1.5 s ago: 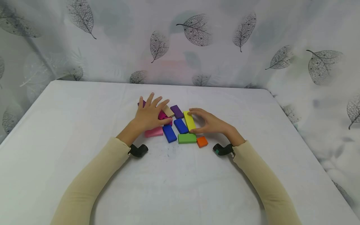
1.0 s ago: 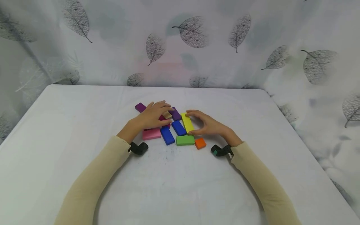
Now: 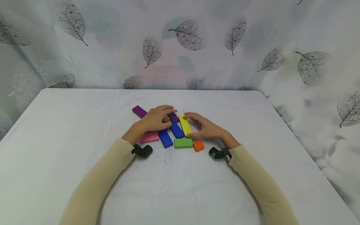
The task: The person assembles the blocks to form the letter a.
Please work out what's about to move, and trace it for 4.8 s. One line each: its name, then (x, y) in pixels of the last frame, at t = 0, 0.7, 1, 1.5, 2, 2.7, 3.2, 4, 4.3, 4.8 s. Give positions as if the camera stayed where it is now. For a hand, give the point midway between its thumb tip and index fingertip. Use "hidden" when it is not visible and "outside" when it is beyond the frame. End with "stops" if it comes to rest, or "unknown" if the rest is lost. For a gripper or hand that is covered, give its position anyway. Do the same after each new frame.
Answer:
left hand: (176, 117) (174, 117) (174, 116) (174, 115) (174, 114) (172, 111) (171, 111) (171, 111) (172, 109) (168, 110)

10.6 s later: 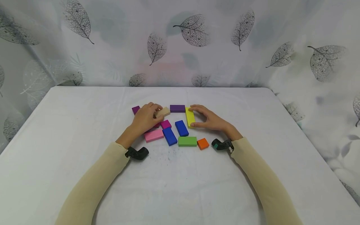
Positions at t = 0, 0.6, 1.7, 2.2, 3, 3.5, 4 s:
left hand: (163, 113) (164, 113) (168, 121) (168, 124) stops

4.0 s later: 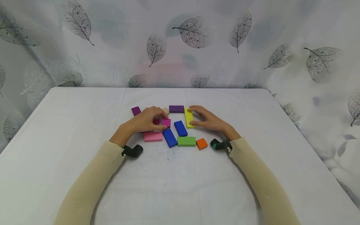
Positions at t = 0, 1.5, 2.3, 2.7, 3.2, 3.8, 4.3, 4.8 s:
small magenta square block: (166, 123) (184, 124) (190, 129) (192, 130) stops
left hand: (168, 124) (186, 124) (192, 129) (193, 131) (195, 132) (193, 132) (188, 129) (183, 129)

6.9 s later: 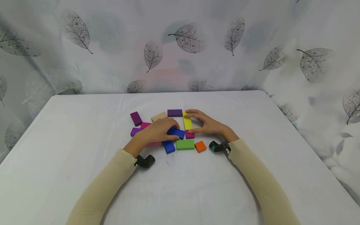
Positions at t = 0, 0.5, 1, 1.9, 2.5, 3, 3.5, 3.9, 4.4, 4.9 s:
left hand: (180, 134) (181, 135) (182, 135) (182, 136) (182, 134) (180, 133) (175, 135) (169, 136) (162, 139) (158, 141)

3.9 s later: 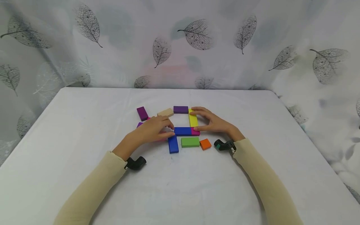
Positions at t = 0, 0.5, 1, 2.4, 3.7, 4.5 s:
light pink block: (160, 136) (160, 136) (159, 136) (166, 133) stops
left hand: (174, 132) (168, 135) (164, 137) (171, 133) (167, 131) (160, 125)

